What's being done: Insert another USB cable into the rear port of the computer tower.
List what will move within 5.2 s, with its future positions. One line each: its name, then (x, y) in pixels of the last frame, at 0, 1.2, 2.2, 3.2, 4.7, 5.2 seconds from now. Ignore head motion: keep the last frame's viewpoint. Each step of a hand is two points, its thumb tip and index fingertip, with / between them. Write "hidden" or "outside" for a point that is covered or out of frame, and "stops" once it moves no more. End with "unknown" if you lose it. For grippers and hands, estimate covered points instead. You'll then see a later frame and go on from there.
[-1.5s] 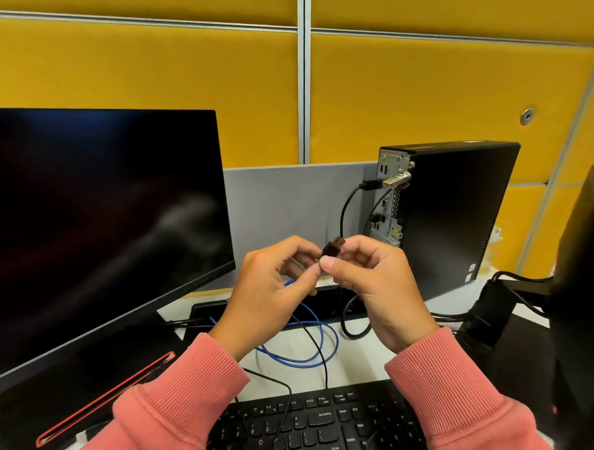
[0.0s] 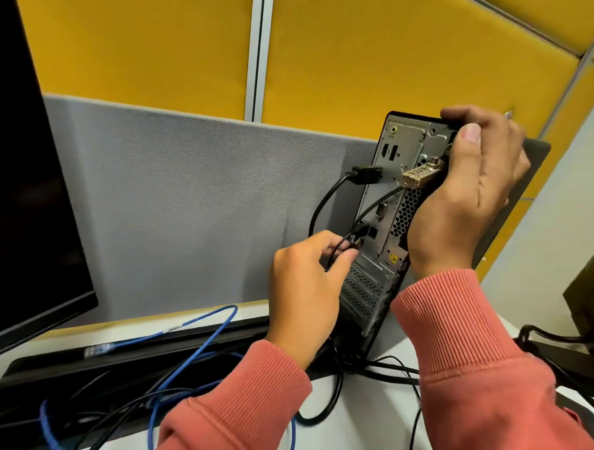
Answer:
left hand: (353, 249)/(350, 251) (356, 242)/(348, 234) (357, 248)/(360, 247) (344, 252)/(346, 247) (353, 242)/(362, 207) (352, 243)/(362, 199)
right hand: (476, 138)/(449, 121) (470, 138)/(448, 122) (470, 137)/(448, 121) (466, 138)/(448, 119) (457, 138)/(444, 118) (456, 138)/(446, 118)

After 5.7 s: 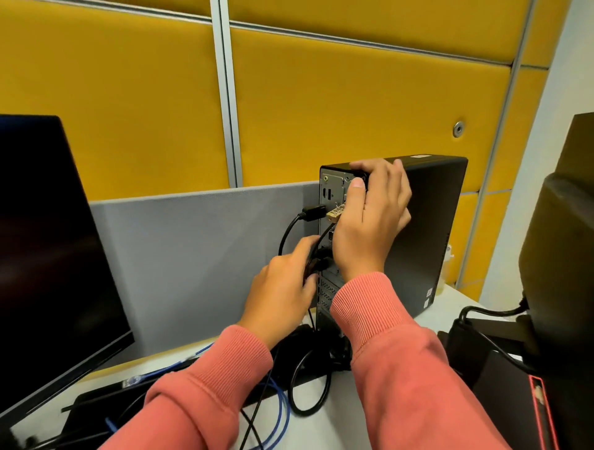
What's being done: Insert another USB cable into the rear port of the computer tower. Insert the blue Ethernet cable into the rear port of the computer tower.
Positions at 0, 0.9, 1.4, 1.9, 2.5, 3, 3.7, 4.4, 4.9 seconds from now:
blue Ethernet cable: (277, 390) (277, 390) (277, 390) (277, 390) (277, 390) (198, 399) (161, 255) (240, 251) (222, 248)
thick black HDMI cable: hidden outside (161, 394) (144, 398) (136, 434) (134, 417) (130, 413) outside outside
left hand: (315, 272)/(319, 232) outside (176, 393)/(181, 372) (139, 412)/(150, 403) (136, 443)/(150, 428) (110, 447)/(129, 435) (103, 416)/(109, 370) (132, 313)/(120, 343) (108, 357)/(81, 389)
right hand: (362, 182)/(352, 169) outside/(251, 441) outside outside (266, 372)/(251, 369) (198, 369)/(182, 354) (199, 88)/(217, 117) (279, 82)/(263, 85) (264, 94)/(258, 118)

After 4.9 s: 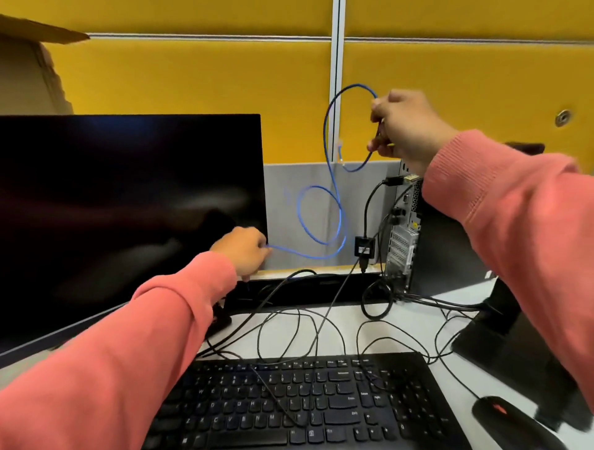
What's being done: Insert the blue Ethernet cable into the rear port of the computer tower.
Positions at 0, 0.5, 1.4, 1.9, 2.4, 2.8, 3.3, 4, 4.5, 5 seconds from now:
blue Ethernet cable: (334, 195) (343, 200) (350, 227) (353, 227) (335, 241) (320, 254) (330, 202) (336, 260) (338, 253) (337, 256)
left hand: (267, 248)/(256, 259) (307, 204)/(297, 173) (304, 253)/(297, 250) (330, 211)/(339, 208) (312, 188)/(306, 166) (320, 179)/(332, 184) (308, 138)/(329, 153) (336, 203)/(345, 215) (340, 204)/(346, 206) (347, 206)/(351, 211)
right hand: (375, 105)/(371, 118) (391, 117)/(382, 118) (362, 133)/(354, 119) (375, 147)/(365, 132) (370, 203)/(351, 206) (364, 227)/(354, 230) (374, 170)/(365, 165) (358, 192)/(343, 175) (345, 199)/(342, 189) (362, 196)/(361, 183)

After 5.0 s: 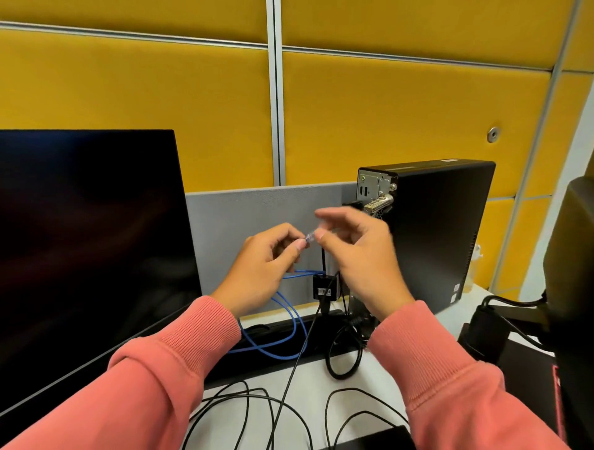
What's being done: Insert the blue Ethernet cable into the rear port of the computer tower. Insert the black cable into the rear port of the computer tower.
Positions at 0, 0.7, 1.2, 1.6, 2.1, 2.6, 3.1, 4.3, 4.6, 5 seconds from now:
blue Ethernet cable: (292, 314) (301, 324) (272, 273) (276, 271) (280, 270) (283, 271) (283, 272) (295, 278) (283, 308) (273, 313)
left hand: (301, 242)/(306, 249) (345, 246)/(338, 255) (346, 252)/(344, 253) (331, 261)/(342, 254) (350, 258)/(352, 243) (339, 251)/(340, 254) (342, 251)/(343, 254) (286, 281)/(309, 268) (250, 317)/(271, 291) (199, 363)/(206, 370)
right hand: (319, 230)/(316, 214) (405, 187)/(393, 172) (405, 184)/(396, 174) (406, 183)/(395, 174) (405, 184)/(394, 174) (403, 183)/(393, 174) (402, 182)/(393, 174) (392, 194)/(392, 167) (351, 253)/(348, 218) (308, 321)/(292, 319)

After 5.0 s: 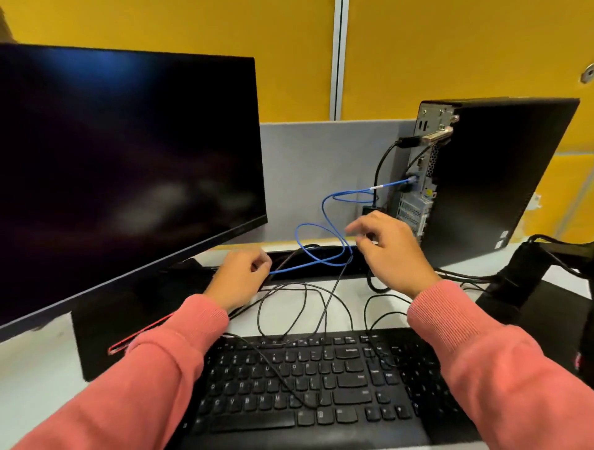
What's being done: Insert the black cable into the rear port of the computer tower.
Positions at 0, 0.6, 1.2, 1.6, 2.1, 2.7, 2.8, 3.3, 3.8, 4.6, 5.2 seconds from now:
blue Ethernet cable: (329, 225) (305, 253) (305, 231) (332, 210) stops
thick black HDMI cable: (288, 259) (288, 259) (276, 245) (265, 261) (267, 215) (300, 216) (302, 218) (304, 226) (318, 239) (328, 225) (326, 225)
left hand: (266, 262)/(272, 268) (250, 260)/(261, 268) (258, 266)/(255, 239) (260, 273)/(252, 282) (267, 220)/(263, 233) (293, 207)/(299, 210) (288, 208)/(297, 210) (294, 219)/(301, 222) (311, 231)/(314, 231) (291, 223)/(288, 225) (288, 226)/(296, 221)
right hand: (359, 234)/(346, 232) (327, 258)/(322, 256) (310, 230)/(302, 216) (334, 231)/(326, 228) (340, 260)/(333, 230) (353, 260)/(344, 253) (351, 262)/(337, 256) (338, 253)/(328, 219) (331, 246)/(334, 250) (365, 226)/(370, 236) (344, 222)/(357, 219)

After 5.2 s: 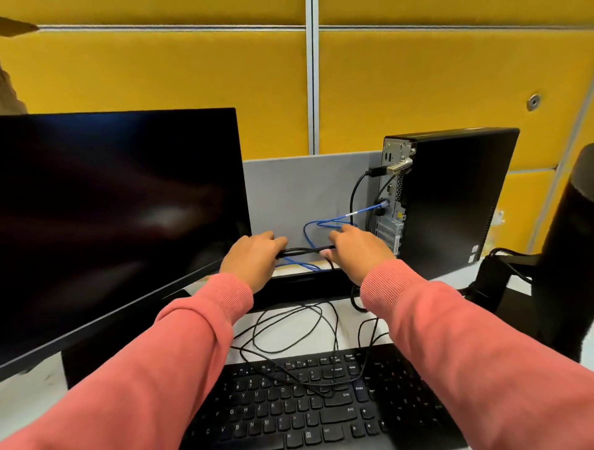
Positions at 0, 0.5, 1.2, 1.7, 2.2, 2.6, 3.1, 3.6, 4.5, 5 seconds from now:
thick black HDMI cable: (306, 251) (356, 201) (330, 200) (328, 204) (312, 200) (321, 210) (338, 215) (340, 218) (340, 214) (337, 215)
left hand: (271, 254)/(278, 249) (291, 242)/(294, 220) (335, 178)/(348, 145) (336, 171)/(341, 152) (332, 126)/(345, 115) (345, 155)/(350, 162) (363, 163)/(366, 154) (367, 163)/(370, 158) (363, 166)/(366, 159) (363, 160)/(366, 156)
right hand: (322, 247)/(334, 244) (344, 195)/(350, 228) (323, 218)/(338, 233) (325, 230)/(322, 237) (386, 117)/(376, 123) (419, 132)/(398, 137) (415, 137)/(399, 138) stops

